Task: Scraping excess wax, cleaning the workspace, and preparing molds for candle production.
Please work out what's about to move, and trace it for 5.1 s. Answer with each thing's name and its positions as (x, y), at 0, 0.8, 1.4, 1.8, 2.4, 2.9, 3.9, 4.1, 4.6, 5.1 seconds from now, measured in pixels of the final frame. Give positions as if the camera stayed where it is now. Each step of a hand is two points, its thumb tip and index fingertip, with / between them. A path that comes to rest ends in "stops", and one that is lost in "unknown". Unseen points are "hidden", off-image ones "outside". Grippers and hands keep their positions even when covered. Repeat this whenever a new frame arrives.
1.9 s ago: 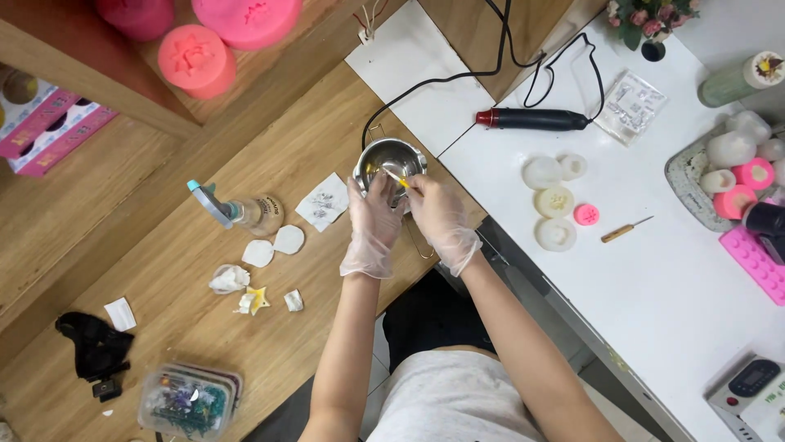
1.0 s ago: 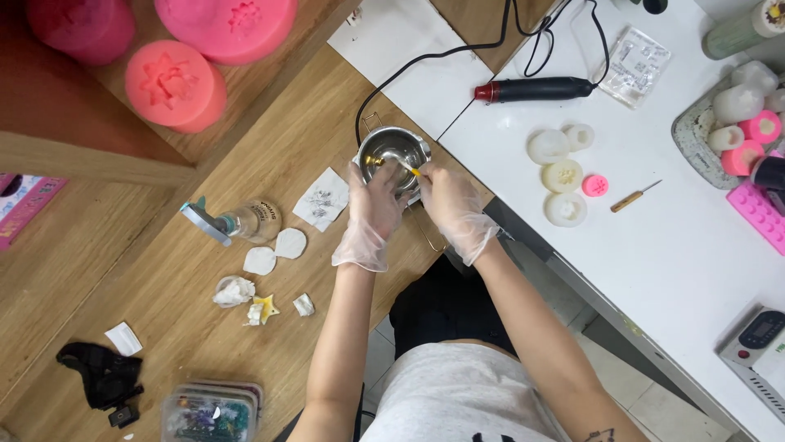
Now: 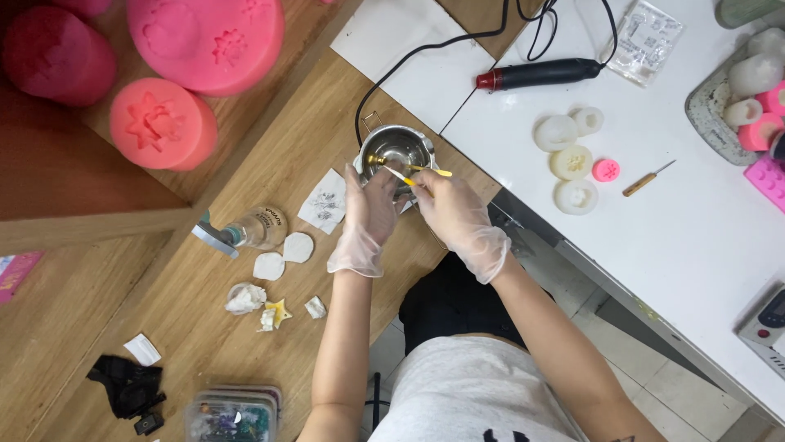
yellow-handled craft scraper with a pointed blade: (408, 182) (413, 182) (451, 208) (641, 304) (665, 321) (642, 271) (629, 262) (628, 263) (621, 264) (623, 269)
left hand: (346, 168)/(396, 164) (334, 170)/(387, 162) (357, 192)/(386, 183) (467, 203)/(489, 202) (585, 305)/(589, 306) (603, 297)/(581, 265) (614, 285)/(600, 251) (607, 286)/(598, 248) (605, 281)/(603, 246) (608, 279)/(602, 251)
right hand: (419, 188)/(419, 183) (420, 188)/(425, 185) (461, 221)/(455, 217) (645, 313)/(635, 307) (657, 318)/(657, 324) (643, 276)/(644, 279) (633, 270)/(631, 262) (629, 271)/(631, 263) (624, 269)/(621, 267) (626, 272)/(621, 270)

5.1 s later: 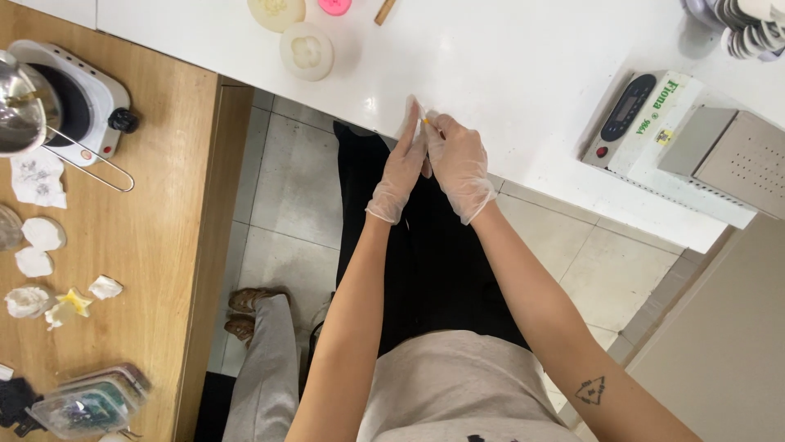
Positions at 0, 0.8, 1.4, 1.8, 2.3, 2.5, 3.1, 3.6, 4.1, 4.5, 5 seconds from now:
yellow-handled craft scraper with a pointed blade: (428, 122) outside outside outside outside outside outside outside outside outside (80, 123)
left hand: (425, 140)/(410, 101) outside outside outside outside outside outside outside outside outside outside
right hand: (428, 125)/(429, 122) outside outside outside outside outside outside outside outside outside (87, 153)/(83, 119)

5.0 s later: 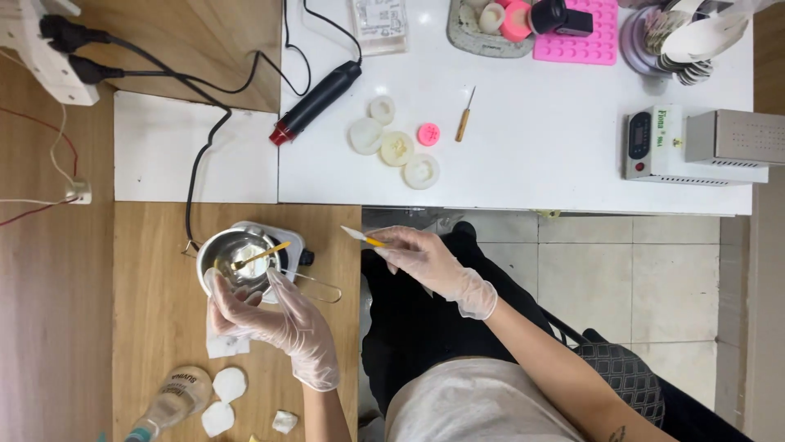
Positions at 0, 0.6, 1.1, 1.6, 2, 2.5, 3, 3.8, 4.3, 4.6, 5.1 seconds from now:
yellow-handled craft scraper with a pointed blade: (374, 242) (550, 196) (580, 191) (580, 178) (567, 166) (325, 230) (283, 260) (348, 201) (441, 186) (448, 188) (452, 183)
left hand: (273, 274)/(209, 278) (470, 138)/(428, 119) (442, 100)/(403, 90) (465, 112)/(427, 99) (442, 159)/(459, 141) (273, 250)/(294, 216) (237, 283)/(260, 251) (350, 226)/(354, 207) (334, 204)/(291, 217) (320, 213)/(290, 207) (375, 221)/(330, 223)
right hand: (383, 254)/(369, 241) (560, 205)/(547, 197) (590, 198)/(578, 192) (591, 186)/(576, 179) (578, 174)/(564, 167) (344, 232)/(325, 226) (292, 258)/(284, 253) (367, 205)/(352, 196) (448, 190)/(440, 183) (458, 193)/(449, 186) (462, 190)/(452, 183)

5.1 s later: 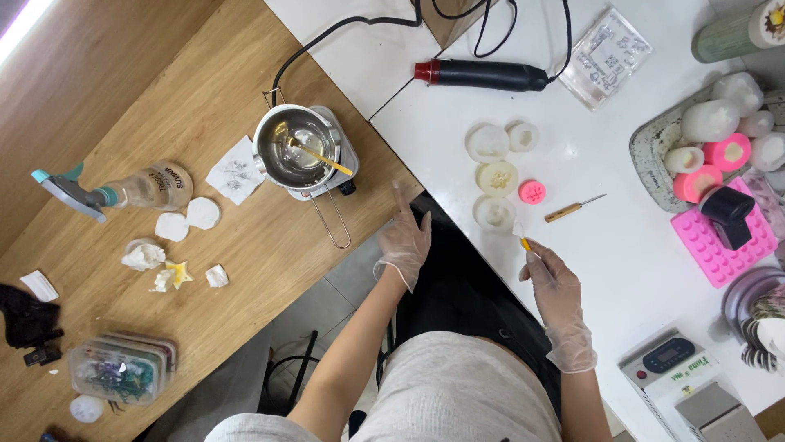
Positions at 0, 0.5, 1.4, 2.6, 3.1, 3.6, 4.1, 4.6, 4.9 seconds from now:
yellow-handled craft scraper with a pointed blade: (526, 244) (515, 247) (530, 286) (498, 285) (449, 248) (419, 241) (395, 226) (396, 225) (388, 223)
left hand: (428, 217)/(391, 185) (427, 218)/(395, 183) (406, 198)/(384, 159) (378, 164)/(378, 156) (413, 227)/(403, 229) (319, 126)/(313, 134) (215, 94)/(200, 71) (218, 47)/outside (227, 52)/(213, 8)
right hand: (531, 258)/(525, 245) (523, 262)/(518, 249) (538, 299)/(529, 283) (510, 300)/(502, 286) (458, 264)/(453, 247) (425, 257)/(423, 239) (400, 242)/(400, 227) (398, 240)/(399, 224) (390, 236)/(393, 222)

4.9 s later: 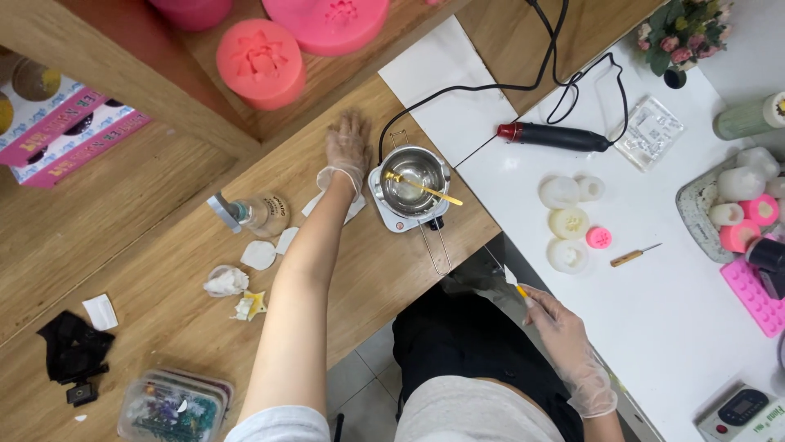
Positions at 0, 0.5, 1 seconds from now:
yellow-handled craft scraper with a pointed blade: (521, 291) (522, 263) (503, 253)
left hand: (371, 148)/(367, 117) (368, 144)/(360, 144) (432, 188)/(423, 188)
right hand: (529, 302)/(523, 290) (529, 276)/(522, 263) (514, 267)/(505, 251)

